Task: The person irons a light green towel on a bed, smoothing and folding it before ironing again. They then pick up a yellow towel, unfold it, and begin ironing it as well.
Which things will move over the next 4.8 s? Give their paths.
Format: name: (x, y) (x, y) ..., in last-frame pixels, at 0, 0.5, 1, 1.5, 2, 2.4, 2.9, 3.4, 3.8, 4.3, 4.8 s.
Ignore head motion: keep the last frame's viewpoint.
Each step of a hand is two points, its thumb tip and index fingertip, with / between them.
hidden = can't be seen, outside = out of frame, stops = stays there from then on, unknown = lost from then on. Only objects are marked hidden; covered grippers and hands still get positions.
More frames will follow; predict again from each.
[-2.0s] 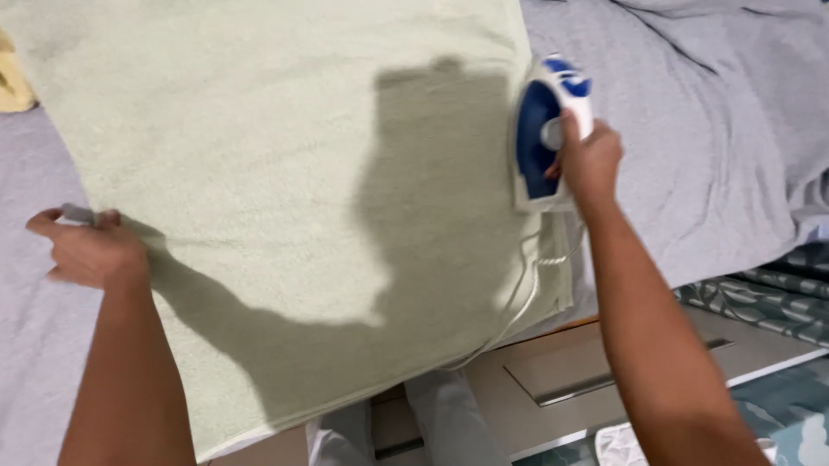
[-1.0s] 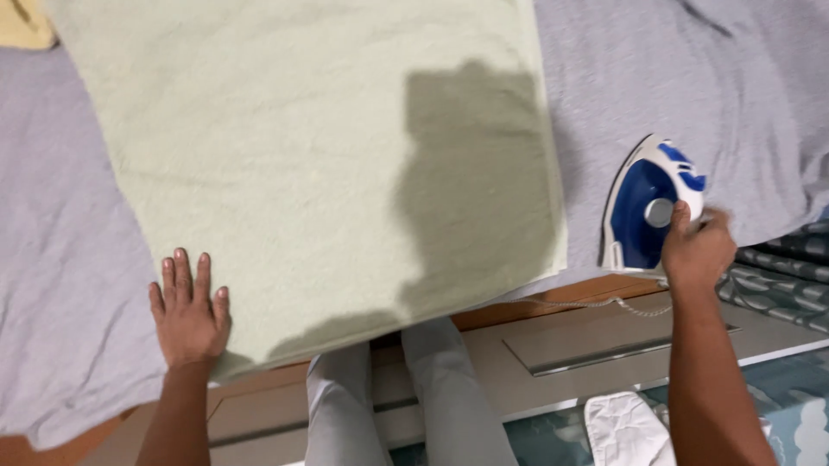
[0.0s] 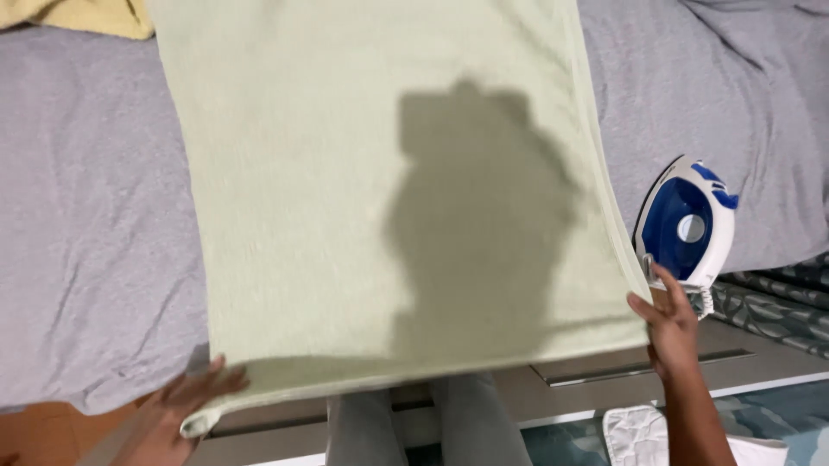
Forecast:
light green towel: (395, 175) (364, 72) (365, 64) (366, 130) (364, 135) (366, 127) stops
blue and white iron: (686, 227) (686, 227) (686, 227) (686, 227) (686, 227) (686, 227) (686, 227) (686, 227) (686, 227) (670, 221) (515, 255)
left hand: (211, 412)/(238, 371) (157, 103)/(171, 130) (225, 234)/(216, 237) (198, 312)/(197, 316) (191, 163)/(188, 175) (166, 155)/(174, 172) (419, 209)/(406, 174) (446, 187)/(421, 150) (524, 187)/(513, 147) (541, 183)/(537, 145) (458, 206)/(459, 174)
right hand: (630, 300)/(650, 269) (643, 69)/(617, 95) (573, 144)/(589, 144) (584, 238)/(585, 238) (569, 135)/(574, 128) (565, 113)/(564, 113) (433, 210)/(442, 170) (502, 202)/(525, 161) (593, 202)/(617, 176) (672, 242)/(699, 233) (521, 272)/(523, 257)

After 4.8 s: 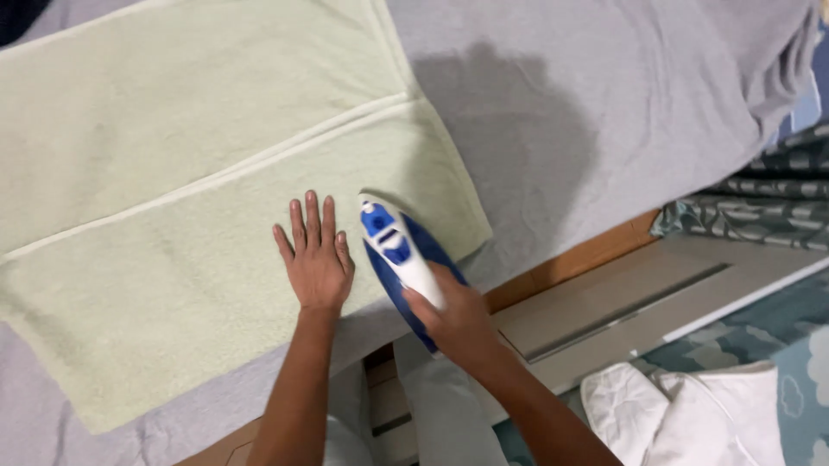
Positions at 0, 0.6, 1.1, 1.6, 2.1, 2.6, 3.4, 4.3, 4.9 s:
blue and white iron: (412, 272) (436, 188) (502, 203) (337, 295) (199, 258) (129, 265) (90, 266) (223, 347) (482, 224)
left hand: (344, 233)/(335, 198) (336, 233)/(317, 197) (325, 230)/(304, 195) (147, 312)/(101, 296) (20, 263)/(26, 270) (103, 378)/(74, 338) (137, 409)/(98, 389) (141, 393)/(95, 395) (142, 366)/(95, 354)
right hand: (413, 294)/(422, 270) (435, 192)/(453, 176) (508, 200)/(519, 204) (326, 316)/(338, 298) (162, 282)/(192, 271) (83, 291)/(124, 270) (47, 303)/(68, 266) (195, 372)/(227, 359) (463, 234)/(477, 243)

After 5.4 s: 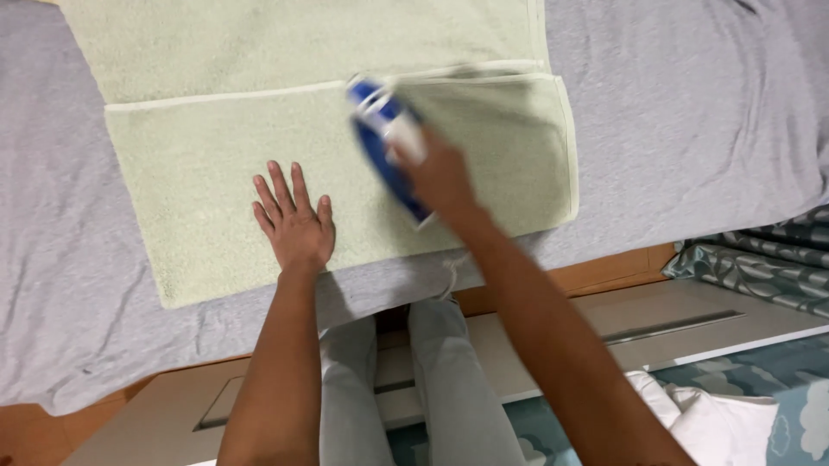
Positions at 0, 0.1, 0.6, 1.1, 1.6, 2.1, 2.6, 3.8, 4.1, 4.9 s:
light green towel: (330, 110) (330, 110) (330, 110) (330, 110) (347, 87) (337, 97) (339, 104) (338, 138) (337, 77) (346, 103)
blue and white iron: (395, 149) (424, 122) (545, 135) (676, 148) stops
left hand: (326, 197)/(295, 164) (327, 196)/(296, 165) (327, 200)/(292, 166) (384, 145)/(356, 108) (410, 78)/(404, 82) (315, 141)/(286, 110) (203, 257)/(154, 258) outside (92, 72)/(43, 63) (143, 200)/(136, 212)
right hand: (392, 144)/(407, 139) (428, 104)/(441, 108) (560, 124)/(573, 128) (686, 140)/(748, 125) (576, 106)/(577, 109) (552, 161)/(565, 157) (551, 212)/(551, 219) (640, 92)/(639, 96) (575, 18)/(578, 21) (560, 99)/(569, 104)

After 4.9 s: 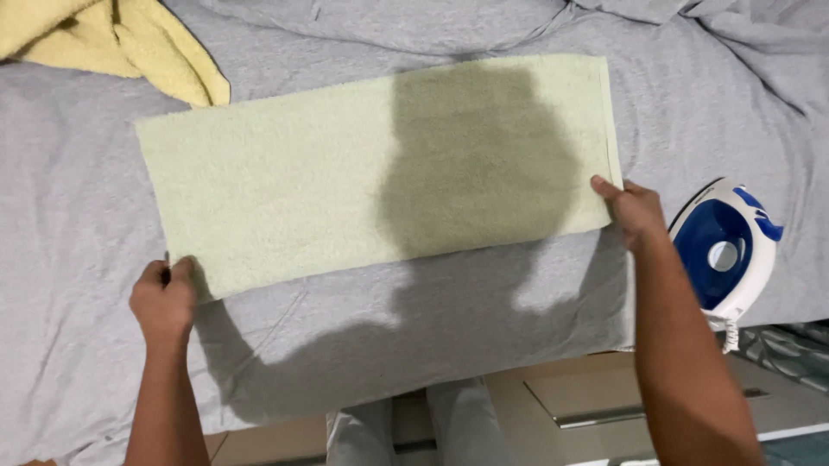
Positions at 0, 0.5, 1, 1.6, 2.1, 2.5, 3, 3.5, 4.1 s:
light green towel: (382, 168) (381, 169) (385, 169) (382, 232) (387, 226) stops
blue and white iron: (721, 252) (721, 252) (721, 252) (721, 252) (721, 252) (721, 252) (721, 252) (700, 243) (549, 264)
left hand: (175, 258)/(167, 268) (176, 173)/(161, 186) (204, 268)/(190, 278) (181, 327)/(166, 339) (392, 215)/(374, 178) (343, 211)/(298, 183) (538, 209)/(523, 168) (573, 233)/(567, 189) (460, 241)/(448, 205)
right hand: (597, 179)/(604, 181) (589, 133)/(589, 137) (593, 206)/(598, 214) (589, 272)/(603, 272) (429, 215)/(437, 169) (544, 176)/(563, 138) (563, 222)/(583, 185) (707, 262)/(725, 252) (544, 282)/(556, 253)

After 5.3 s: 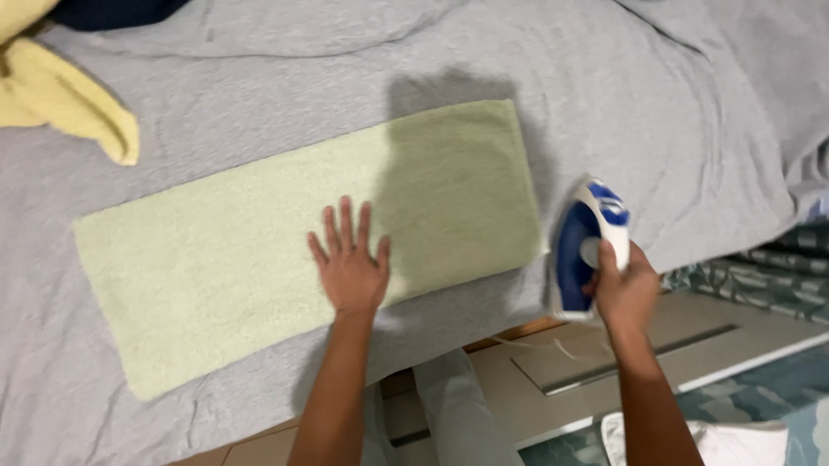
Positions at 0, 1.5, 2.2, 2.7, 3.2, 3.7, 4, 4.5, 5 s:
blue and white iron: (589, 250) (44, 322) (53, 414) (344, 322) (320, 294) (426, 162) (579, 171) (582, 187) (582, 187)
left hand: (386, 236)/(366, 203) (147, 329)/(96, 285) (119, 358)/(134, 330) (177, 351)/(108, 341) (260, 262)/(239, 227) (277, 249)/(251, 216) (272, 247)/(246, 216) (335, 248)/(289, 241) (364, 274)/(346, 301)
right hand: (602, 243)/(607, 239) (127, 305)/(156, 280) (139, 381)/(160, 356) (380, 307)/(402, 307) (358, 285)/(379, 276) (454, 148)/(474, 151) (601, 153)/(608, 158) (376, 196)/(371, 142) (346, 191)/(339, 134)

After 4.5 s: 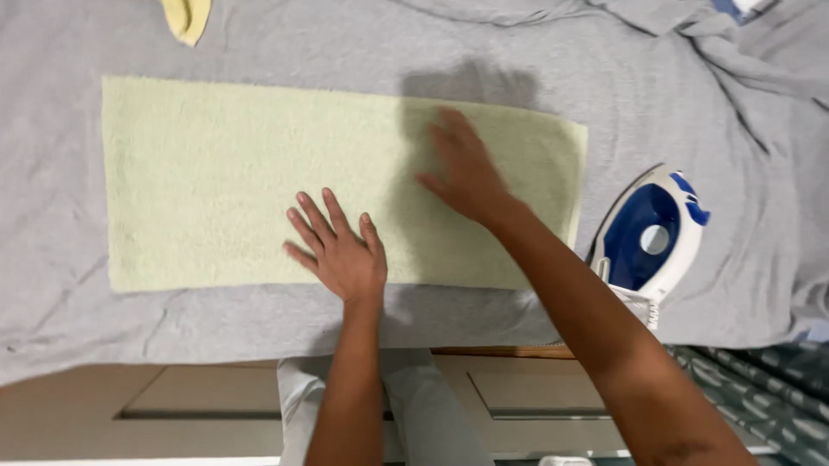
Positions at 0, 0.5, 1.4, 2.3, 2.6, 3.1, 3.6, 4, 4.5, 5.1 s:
light green towel: (343, 188) (343, 192) outside (360, 227) (376, 247) (366, 248) (352, 235) (353, 243) (352, 247) (369, 242)
left hand: (361, 214)/(317, 190) (379, 250)/(346, 269) outside (297, 154)/(224, 135) (270, 165)/(252, 139) (286, 163)/(269, 125) (243, 152)/(244, 141) (244, 154)/(253, 158) (235, 180)/(230, 179) (284, 161)/(272, 160)
right hand: (419, 177)/(434, 122) (389, 161)/(400, 102) outside (421, 163)/(428, 168) (455, 235)/(456, 218) (412, 154)/(417, 147) (371, 131)/(380, 134) (358, 136)/(367, 137) (402, 161)/(405, 149) (430, 170)/(449, 147)

